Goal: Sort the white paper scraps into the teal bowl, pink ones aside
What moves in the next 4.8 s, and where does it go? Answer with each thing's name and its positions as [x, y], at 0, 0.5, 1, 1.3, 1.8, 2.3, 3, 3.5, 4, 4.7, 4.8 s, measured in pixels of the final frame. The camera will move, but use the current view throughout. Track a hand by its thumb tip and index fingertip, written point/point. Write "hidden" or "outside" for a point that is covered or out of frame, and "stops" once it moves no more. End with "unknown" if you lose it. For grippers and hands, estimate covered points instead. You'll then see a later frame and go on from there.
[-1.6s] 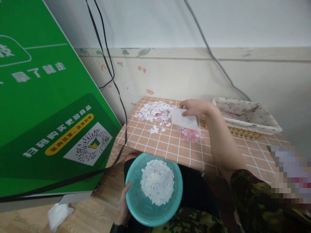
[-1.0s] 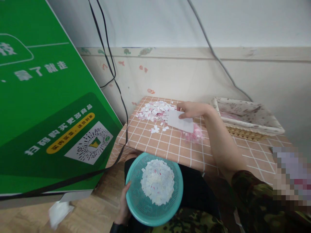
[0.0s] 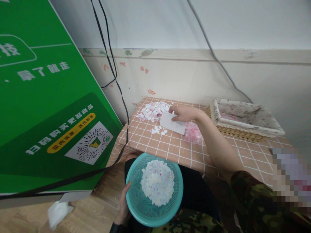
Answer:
white scraper card: [173, 123] [171, 128] [163, 129] [164, 129] [164, 134] [168, 136] [163, 146] [182, 149] [184, 147] [179, 141] [177, 139]
small clump of white paper scraps: [158, 130] [158, 130] [153, 132] [153, 133] stops
right hand: [174, 119]/[170, 114] [175, 123]/[174, 118] [167, 126]/[163, 124] [166, 125]/[161, 123] [169, 129]/[161, 126] [171, 130]/[165, 128] [168, 141]/[163, 136] [187, 145]/[186, 137] [190, 143]/[189, 137] [185, 137]/[183, 133] [184, 135]/[182, 130]

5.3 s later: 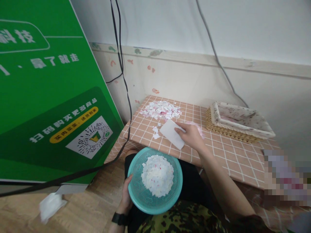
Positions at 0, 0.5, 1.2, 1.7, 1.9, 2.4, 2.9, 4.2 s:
teal plastic bowl: [155, 181] [147, 178] [147, 175] [146, 175] [145, 176] [146, 175] [146, 175] [153, 183]
white scraper card: [172, 134] [166, 136] [168, 123] [169, 121] [164, 127] [166, 129] [166, 134] [181, 120]
small clump of white paper scraps: [156, 131] [153, 140] [154, 131] [154, 131] [153, 132] [153, 137] [153, 139] hidden
left hand: [134, 176]/[137, 174] [123, 172]/[127, 170] [123, 167]/[128, 164] [121, 168]/[125, 165] [121, 168]/[125, 164] [121, 167]/[126, 164] [121, 168]/[126, 164] [131, 175]/[133, 173]
right hand: [177, 129]/[174, 123] [170, 129]/[166, 123] [173, 117]/[172, 113] [173, 115]/[172, 111] [168, 121]/[165, 117] [170, 123]/[167, 119] [170, 128]/[165, 124] [186, 114]/[183, 110]

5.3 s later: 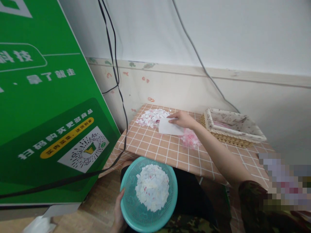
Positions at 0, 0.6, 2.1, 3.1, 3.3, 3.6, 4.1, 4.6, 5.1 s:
teal plastic bowl: [149, 194] [149, 194] [149, 194] [149, 194] [148, 194] [148, 193] [149, 192] [149, 188] [152, 191]
white scraper card: [171, 127] [172, 126] [160, 139] [174, 134] [172, 132] [170, 131] [161, 132] [152, 161] [166, 123]
left hand: [125, 190]/[128, 187] [125, 190]/[128, 187] [126, 189]/[130, 186] [126, 189]/[129, 186] [126, 189]/[130, 186] [126, 189]/[129, 186] [126, 185]/[129, 181] [125, 178]/[129, 174] [131, 183]/[134, 181]
right hand: [171, 121]/[167, 118] [174, 121]/[171, 117] [162, 135]/[160, 133] [180, 130]/[179, 128] [175, 127]/[174, 126] [174, 126]/[173, 125] [168, 133]/[167, 131] [165, 164]/[157, 162] [173, 122]/[168, 122]

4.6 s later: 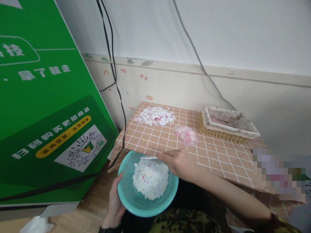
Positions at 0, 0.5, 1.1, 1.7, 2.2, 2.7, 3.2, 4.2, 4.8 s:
white scraper card: [152, 158] [165, 120] [167, 122] [171, 129] [178, 117] [180, 118] [183, 121] [177, 120] [174, 127]
left hand: [125, 175]/[128, 172] [130, 180]/[133, 178] [128, 183]/[131, 181] stops
right hand: [165, 161]/[157, 158] [172, 119]/[167, 119] [170, 122]/[165, 122] [178, 126]/[173, 127] [186, 116]/[181, 116] [188, 116]/[183, 118] [191, 118]/[185, 121] [187, 118]/[181, 120] [182, 124]/[179, 127]

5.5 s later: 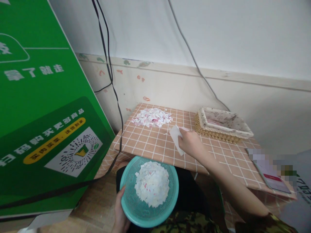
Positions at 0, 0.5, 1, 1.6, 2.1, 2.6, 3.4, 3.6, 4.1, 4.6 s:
teal plastic bowl: [149, 191] [149, 188] [148, 185] [147, 183] [150, 187] [150, 188] [149, 184] stops
white scraper card: [176, 139] [169, 134] [157, 137] [153, 156] [170, 129] [185, 133] [174, 124] [171, 123] [167, 122] [168, 125]
left hand: [126, 188]/[129, 184] [126, 182]/[130, 177] [125, 177]/[130, 174] [124, 174]/[130, 170] [128, 177]/[133, 175] [128, 178]/[132, 176] unknown
right hand: [182, 137]/[179, 134] [175, 137]/[171, 134] [168, 144]/[159, 135] [167, 160]/[159, 151] [177, 125]/[174, 121] [191, 130]/[189, 126] [179, 120]/[178, 117] [175, 121]/[176, 118] [171, 127]/[169, 125] [173, 128]/[171, 128]

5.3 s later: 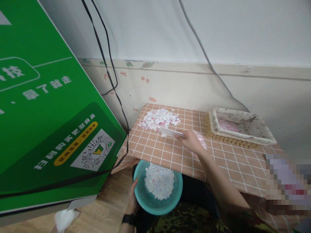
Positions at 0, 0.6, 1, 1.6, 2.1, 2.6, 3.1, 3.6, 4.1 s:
white scraper card: [171, 133] [177, 134] [176, 131] [175, 132] [175, 136] [177, 135] [170, 140] [173, 145] [171, 157]
small clump of white paper scraps: [163, 134] [164, 134] [164, 134] [164, 134] [164, 136] [163, 138] [161, 140] [160, 150] [157, 158]
right hand: [177, 134]/[179, 138] [182, 138]/[181, 141] [179, 135]/[178, 138] [180, 135]/[180, 139] [180, 138]/[179, 142] [182, 137]/[182, 142] [173, 141]/[169, 141] [177, 149]/[172, 147] [176, 160]/[170, 156]

